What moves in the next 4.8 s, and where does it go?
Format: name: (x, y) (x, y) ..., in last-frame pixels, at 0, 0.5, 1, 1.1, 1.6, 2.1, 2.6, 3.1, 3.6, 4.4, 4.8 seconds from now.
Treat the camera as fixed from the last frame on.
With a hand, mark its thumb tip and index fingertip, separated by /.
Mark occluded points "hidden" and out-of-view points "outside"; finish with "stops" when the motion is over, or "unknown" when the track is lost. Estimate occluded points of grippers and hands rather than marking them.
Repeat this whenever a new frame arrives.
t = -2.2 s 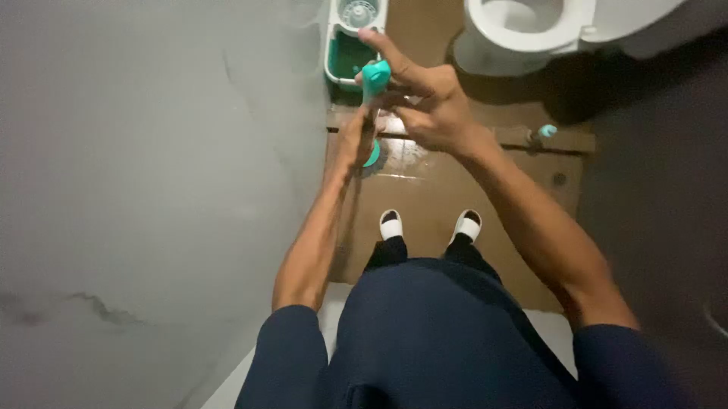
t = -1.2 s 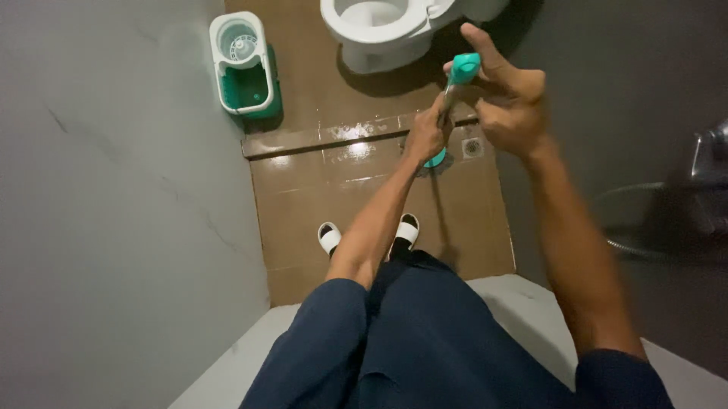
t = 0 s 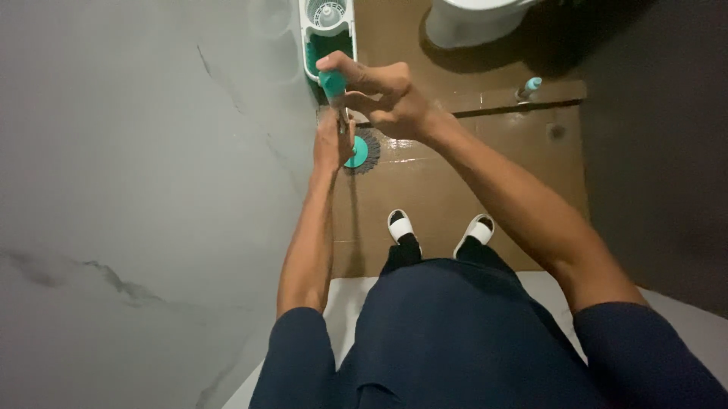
spin mop with teal handle and round head: (342, 116) (431, 125) (561, 112) (576, 104) (542, 115) (380, 123) (345, 140) (456, 125) (596, 111) (555, 116) (402, 128)
left hand: (351, 121)/(346, 112) (427, 134)/(418, 129) (537, 123)/(545, 92) (549, 120)/(551, 93) (532, 125)/(543, 100) (387, 121)/(383, 107) (345, 142)/(347, 141) (439, 140)/(450, 121) (563, 125)/(583, 103) (518, 133)/(549, 95) (395, 140)/(403, 115)
right hand: (344, 102)/(323, 62) (470, 108)/(460, 73) (640, 103)/(641, 48) (658, 93)/(678, 33) (593, 85)/(609, 45) (392, 109)/(388, 66) (367, 119)/(334, 85) (507, 106)/(504, 60) (678, 91)/(716, 32) (643, 85)/(655, 34) (429, 97)/(421, 59)

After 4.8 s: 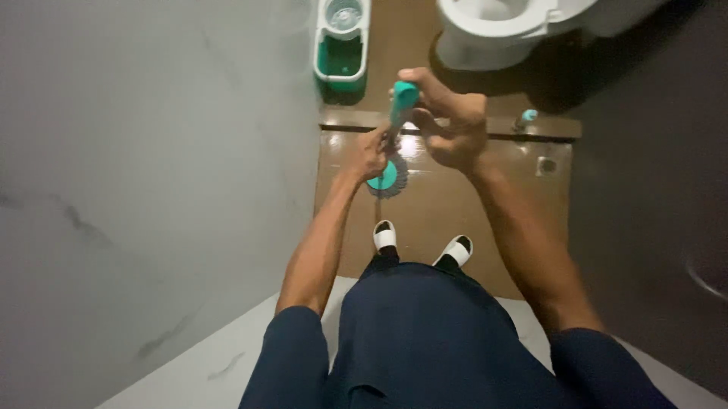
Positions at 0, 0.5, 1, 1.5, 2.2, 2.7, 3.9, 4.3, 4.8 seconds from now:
spin mop with teal handle and round head: (391, 134) (339, 145) (448, 152) (573, 160) (526, 157) (379, 120) (498, 122) (591, 123) (557, 123)
left hand: (387, 147)/(398, 124) (343, 151)/(348, 140) (444, 161)/(454, 131) (549, 167)/(567, 143) (511, 158)/(513, 149) (380, 112)/(379, 124) (495, 127)/(504, 95) (575, 130)/(591, 93) (537, 130)/(555, 96)
right hand: (414, 107)/(408, 69) (354, 126)/(331, 87) (482, 136)/(486, 92) (627, 139)/(680, 92) (555, 131)/(587, 97) (374, 102)/(375, 61) (528, 113)/(544, 57) (674, 102)/(703, 43) (612, 91)/(645, 54)

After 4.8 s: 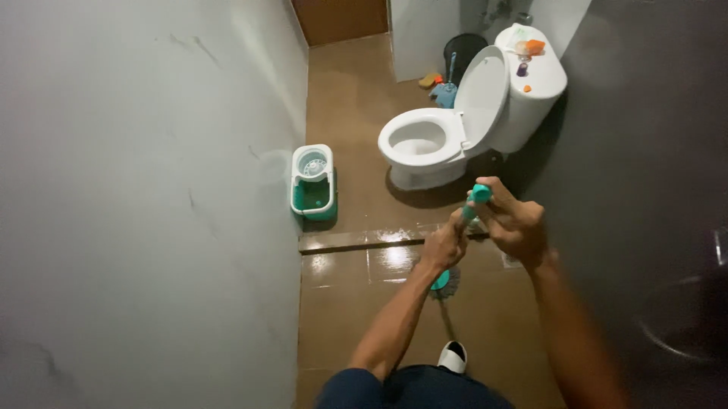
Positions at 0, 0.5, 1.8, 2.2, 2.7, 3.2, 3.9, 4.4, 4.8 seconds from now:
spin mop with teal handle and round head: (462, 227) (349, 238) (442, 235) (517, 239) (489, 239) (380, 239) (271, 256) (334, 236) (442, 232)
left hand: (462, 232)/(463, 206) (363, 241)/(354, 224) (443, 247)/(447, 218) (516, 248)/(520, 218) (488, 249)/(492, 217) (399, 245)/(389, 235) (300, 255)/(279, 240) (352, 238)/(344, 216) (448, 241)/(448, 220)
right hand: (473, 202)/(480, 178) (339, 222)/(336, 196) (462, 218)/(453, 189) (524, 217)/(551, 180) (495, 215)/(508, 185) (358, 220)/(357, 192) (244, 248)/(226, 218) (321, 220)/(315, 186) (446, 216)/(455, 182)

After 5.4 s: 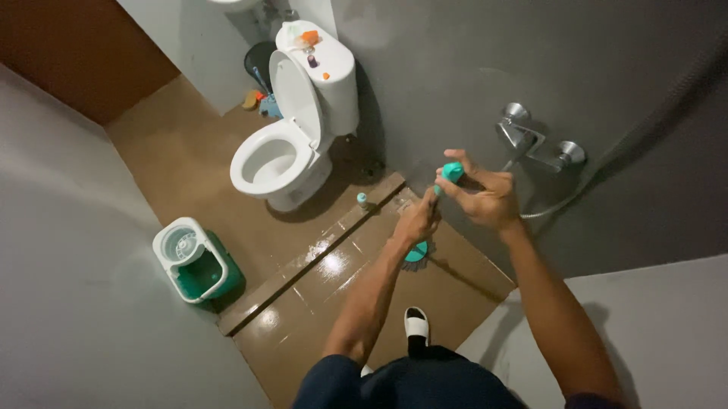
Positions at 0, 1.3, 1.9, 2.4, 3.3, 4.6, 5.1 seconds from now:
spin mop with teal handle and round head: (433, 204) (208, 341) (260, 287) (356, 209) (486, 294) (388, 233) (402, 251)
left hand: (438, 214)/(436, 187) (230, 326)/(207, 311) (279, 278)/(265, 265) (366, 216)/(362, 200) (477, 307)/(501, 289) (397, 234)/(395, 223) (402, 256)/(417, 245)
right hand: (442, 179)/(448, 150) (179, 337)/(147, 322) (241, 284)/(216, 260) (351, 193)/(348, 162) (503, 296)/(540, 279) (388, 234)/(402, 207) (404, 254)/(424, 230)

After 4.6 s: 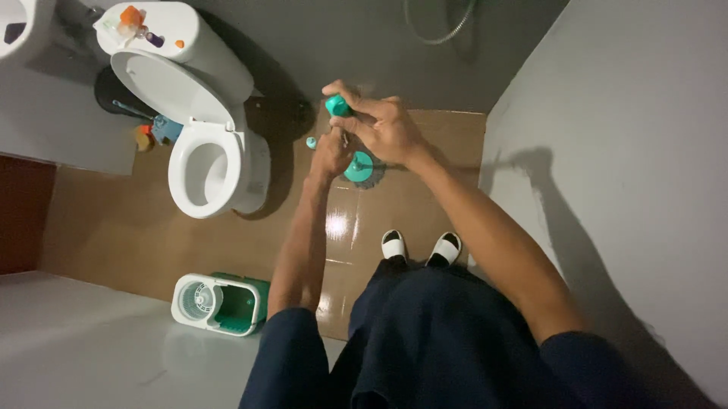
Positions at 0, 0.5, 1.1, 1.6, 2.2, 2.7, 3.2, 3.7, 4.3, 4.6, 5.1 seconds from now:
spin mop with teal handle and round head: (344, 135) (366, 139) (471, 152) (509, 167) (401, 161) (328, 167) (405, 188) (504, 212) (433, 204) (350, 201) (296, 205)
left hand: (355, 139)/(346, 131) (373, 153)/(377, 133) (464, 178)/(483, 143) (501, 178)/(506, 139) (409, 173)/(415, 142) (345, 171)/(346, 146) (410, 191)/(423, 159) (504, 210)/(510, 186) (439, 204)/(444, 173) (369, 195)/(368, 166) (321, 202)/(316, 176)
right hand: (337, 123)/(328, 85) (361, 123)/(360, 84) (488, 138)/(517, 91) (531, 150)/(574, 107) (393, 146)/(407, 109) (301, 160)/(302, 127) (401, 188)/(411, 154) (528, 219)/(556, 188) (434, 203)/(453, 175) (333, 200)/(332, 174) (263, 211)/(261, 183)

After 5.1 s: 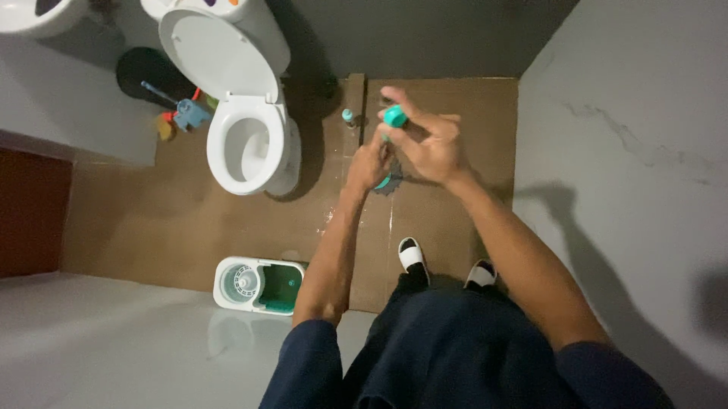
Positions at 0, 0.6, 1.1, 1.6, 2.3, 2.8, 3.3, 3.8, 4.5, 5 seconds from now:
spin mop with teal handle and round head: (386, 145) (452, 168) (588, 190) (572, 195) (377, 204) (420, 204) (537, 217) (597, 268) (579, 383) outside
left hand: (391, 154)/(385, 128) (449, 170)/(450, 149) (560, 190)/(572, 166) (547, 191)/(546, 167) (383, 201)/(378, 170) (422, 204)/(425, 177) (511, 219)/(532, 194) (556, 264)/(592, 256) (539, 365)/(560, 361) (521, 371)/(563, 381)
right hand: (386, 130)/(390, 96) (481, 161)/(497, 117) (648, 192)/(690, 145) (635, 196)/(673, 162) (380, 206)/(377, 172) (442, 203)/(446, 171) (593, 221)/(635, 183) (675, 284)/outside outside outside

